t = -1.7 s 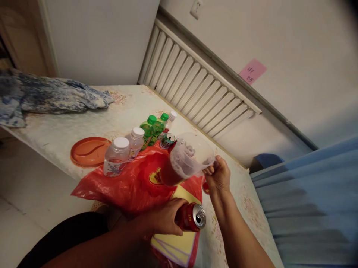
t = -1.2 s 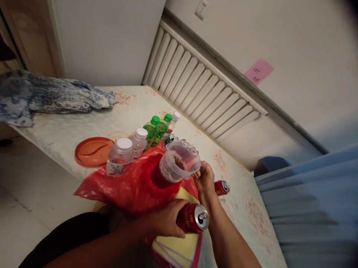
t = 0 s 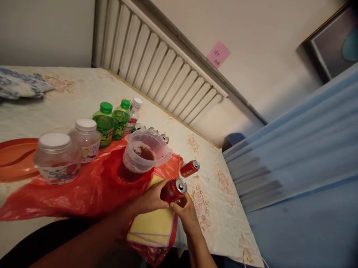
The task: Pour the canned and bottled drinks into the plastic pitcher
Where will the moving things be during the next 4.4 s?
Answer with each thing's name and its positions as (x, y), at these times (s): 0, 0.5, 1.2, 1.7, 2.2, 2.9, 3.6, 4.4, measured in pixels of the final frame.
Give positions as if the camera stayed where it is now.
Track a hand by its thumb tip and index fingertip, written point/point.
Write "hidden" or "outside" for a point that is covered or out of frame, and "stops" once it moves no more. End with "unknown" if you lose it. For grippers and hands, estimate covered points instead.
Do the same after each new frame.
red drink can: (174, 191) (182, 196) (200, 180) (199, 177) (199, 176) stops
right hand: (170, 203)/(173, 189) (176, 207)/(180, 195) (196, 181)/(201, 180) (191, 181)/(196, 180) stops

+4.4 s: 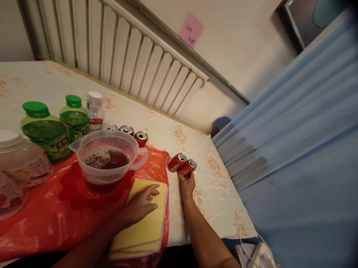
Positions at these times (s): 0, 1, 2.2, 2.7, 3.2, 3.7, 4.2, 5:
clear plastic pitcher: (106, 161) (106, 161) (106, 161) (106, 161) (106, 161) (108, 164) (115, 152) (175, 181)
red drink can: (139, 140) (139, 140) (163, 186) (152, 199) (149, 199) (144, 202) (144, 205) (133, 176)
left hand: (154, 205)/(159, 186) (150, 210)/(156, 193) (150, 205)/(148, 177) (146, 216)/(153, 187) (142, 218)/(149, 188) (136, 225)/(145, 194) (135, 228)/(142, 195) (129, 192)/(130, 168)
right hand: (181, 174)/(186, 171) (153, 153)/(157, 143) (164, 192)/(169, 166) (151, 214)/(156, 179) (166, 163)/(162, 159) (144, 149)/(139, 165) (151, 131)/(156, 146) (212, 151)/(218, 170)

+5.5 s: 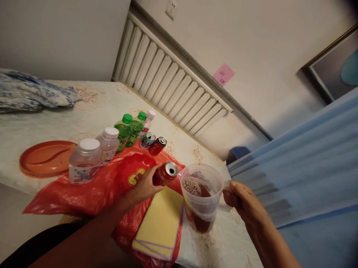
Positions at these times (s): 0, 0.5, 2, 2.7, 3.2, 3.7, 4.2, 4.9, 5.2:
right hand: (230, 181)/(234, 199) (226, 177)/(227, 194) (219, 171)/(225, 186) (218, 171)/(225, 185) (218, 171)/(223, 185) (217, 172)/(222, 185) stops

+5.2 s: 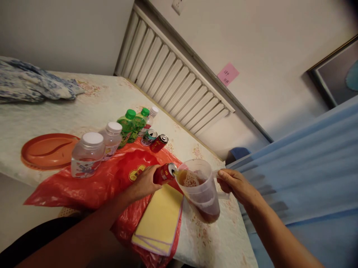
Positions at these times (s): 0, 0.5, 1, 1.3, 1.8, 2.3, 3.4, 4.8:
clear plastic pitcher: (200, 191) (200, 191) (197, 191) (194, 186) (187, 158) (155, 155) stops
red drink can: (165, 173) (165, 174) (164, 173) (161, 171) (160, 174) (166, 199) (181, 200) (210, 197)
left hand: (160, 183)/(163, 169) (160, 183)/(163, 170) (159, 183)/(162, 169) (157, 181)/(158, 167) (156, 188)/(158, 168) (156, 216)/(166, 188) (174, 212)/(182, 193) (178, 204)/(183, 191)
right hand: (218, 170)/(222, 184) (217, 171)/(221, 184) (220, 173)/(222, 189) (219, 168)/(223, 184) (214, 155)/(213, 164) (185, 150)/(182, 159) (180, 213)/(184, 193) (206, 200)/(210, 197)

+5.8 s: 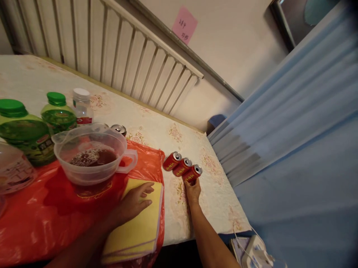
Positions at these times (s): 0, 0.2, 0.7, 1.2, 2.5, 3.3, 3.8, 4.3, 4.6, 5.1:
left hand: (150, 200)/(154, 184) (148, 199)/(151, 186) (147, 203)/(154, 196) (150, 209)/(149, 193) (151, 209)/(151, 193) (151, 210)/(151, 194) (151, 210)/(151, 194) (151, 210)/(151, 195) (148, 210)/(145, 196) (126, 208)/(120, 206)

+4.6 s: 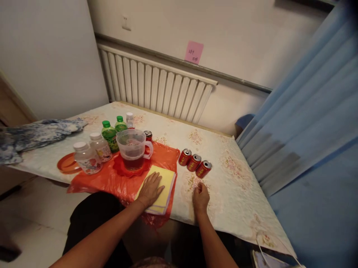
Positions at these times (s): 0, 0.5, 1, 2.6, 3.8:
left hand: (162, 186)/(161, 177) (149, 182)/(146, 180) (149, 182)/(146, 182) (147, 180)/(146, 180) (163, 186)/(162, 175)
right hand: (198, 188)/(199, 183) (196, 189)/(194, 186) (181, 174)/(179, 176) unknown

